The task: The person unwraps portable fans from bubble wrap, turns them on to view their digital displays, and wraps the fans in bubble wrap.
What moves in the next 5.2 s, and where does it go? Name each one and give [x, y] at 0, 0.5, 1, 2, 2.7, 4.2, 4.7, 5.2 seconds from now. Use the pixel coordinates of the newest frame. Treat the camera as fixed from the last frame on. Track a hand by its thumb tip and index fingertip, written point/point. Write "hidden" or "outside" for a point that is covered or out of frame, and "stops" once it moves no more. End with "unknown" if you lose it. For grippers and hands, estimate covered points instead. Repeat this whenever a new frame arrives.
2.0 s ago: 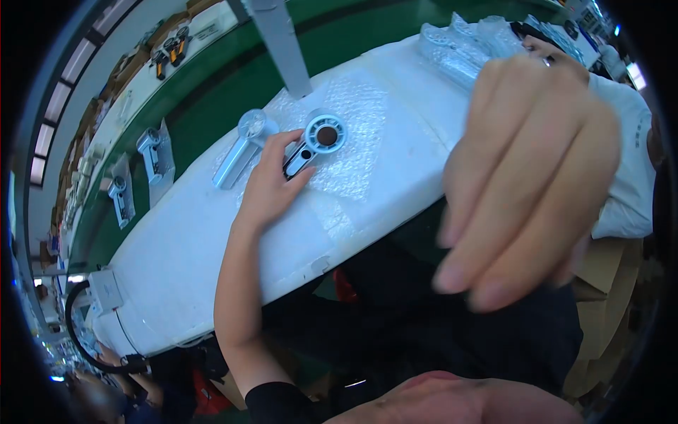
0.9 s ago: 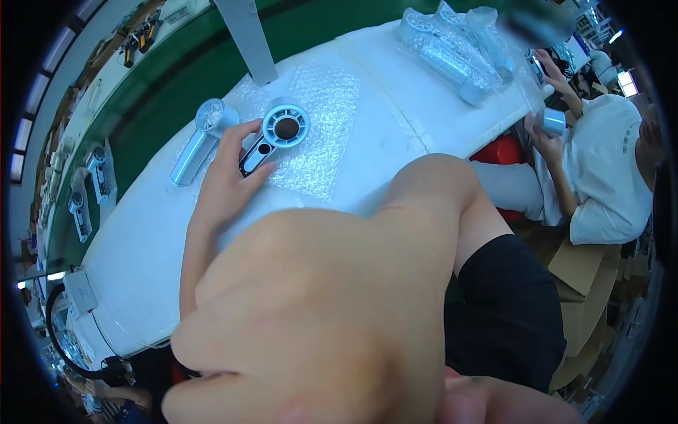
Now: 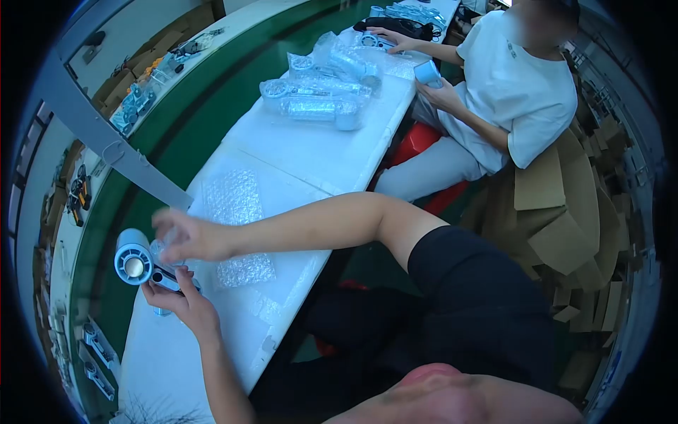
light blue handheld fan: [151, 269] [169, 192] [162, 202] [164, 225] [163, 230] [162, 230] [161, 242] [168, 246]
light blue handheld fan: [165, 261] [165, 272] [138, 255] [151, 267] [162, 258] [149, 272] [149, 277] [151, 279]
left hand: [177, 272]/[149, 269] [165, 290]/[148, 279] [151, 272]/[155, 268] [167, 277]/[166, 249] [174, 283]/[167, 254] [175, 280]/[170, 251] [176, 284]/[163, 255] [175, 286]/[164, 256]
right hand: [166, 245]/[159, 216] [165, 211]/[159, 216] [177, 227]/[166, 216] [184, 249]/[166, 237] [187, 255]/[158, 247] [186, 252]/[167, 242] [189, 258]/[164, 244] [194, 262]/[165, 249]

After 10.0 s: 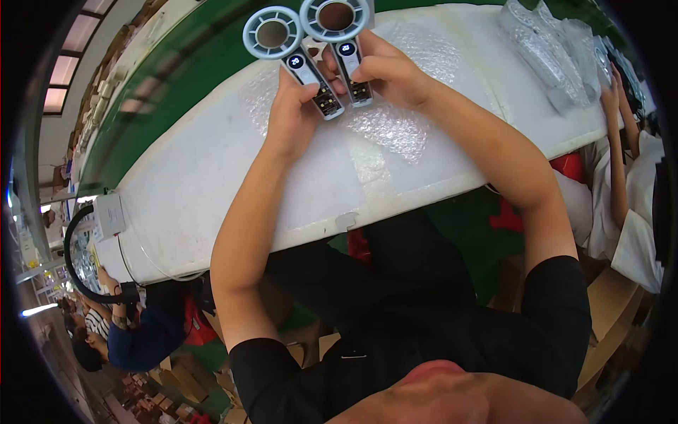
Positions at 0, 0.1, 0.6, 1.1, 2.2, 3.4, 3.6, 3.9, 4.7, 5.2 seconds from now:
light blue handheld fan: [343, 41] [344, 42] [340, 39] [347, 33] [348, 25] [365, 76] [362, 74] [365, 67] [359, 71] [359, 72]
light blue handheld fan: [293, 58] [294, 58] [292, 58] [298, 53] [270, 54] [303, 69] [307, 67] [306, 72] [269, 76] [231, 70]
clear bubble wrap bag: [405, 106] [405, 106] [405, 106] [405, 106] [405, 106] [388, 85] [389, 82] [394, 78] [389, 77] [388, 77]
clear bubble wrap bag: [265, 104] [265, 104] [265, 104] [265, 104] hidden [326, 46] [334, 45] [330, 48] [286, 58] [246, 49]
left hand: [312, 87]/[314, 49] [313, 86]/[314, 49] [318, 86]/[317, 51] [319, 85]/[316, 52] [289, 69]/[293, 51] [304, 91]/[293, 61] [308, 93]/[296, 58] [311, 102]/[293, 68] [274, 94]/[259, 78] [239, 85]/[222, 73]
right hand: [357, 77]/[323, 47] [357, 76]/[324, 46] [359, 73]/[324, 33] [357, 75]/[326, 37] [364, 63]/[338, 31] [391, 90]/[370, 67] [390, 86]/[367, 64] [391, 75]/[371, 57] [382, 76]/[363, 62] [379, 77]/[364, 64]

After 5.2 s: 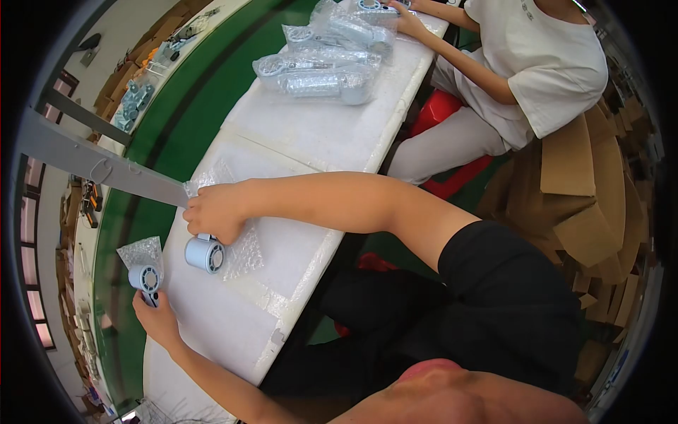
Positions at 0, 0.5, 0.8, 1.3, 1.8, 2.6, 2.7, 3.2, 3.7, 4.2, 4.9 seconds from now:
light blue handheld fan: [206, 242] [201, 250] [212, 238] [209, 246] [226, 242] [228, 242] [229, 237] [227, 243] [235, 268] [231, 260] [234, 262]
clear bubble wrap bag: [226, 225] [220, 237] [225, 243] [222, 253] [231, 253] [231, 261] [236, 260] [227, 260] [236, 276] [228, 285] [234, 284]
right hand: [218, 233]/[205, 232] [215, 240]/[198, 244] [222, 228]/[204, 236] [226, 235]/[197, 240] [244, 229]/[214, 231] [263, 231]/[228, 220] [264, 222]/[225, 212] [247, 245]/[217, 233] [246, 257]/[221, 260] [244, 249]/[218, 257] [237, 239]/[211, 263]

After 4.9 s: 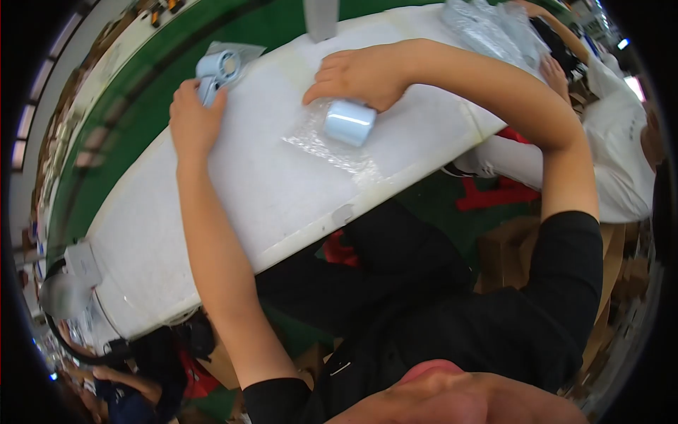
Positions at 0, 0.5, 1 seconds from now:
light blue handheld fan: [353, 110] [214, 23] hidden
light blue handheld fan: [213, 77] [171, 90] [162, 95]
clear bubble wrap bag: [337, 131] [202, 29] outside
clear bubble wrap bag: [226, 65] [179, 77] [170, 83]
left hand: [223, 90]/[201, 83] [181, 100]/[160, 103] [173, 101]/[152, 106]
right hand: [373, 93]/[328, 95] [225, 41]/[222, 14] [247, 13]/outside

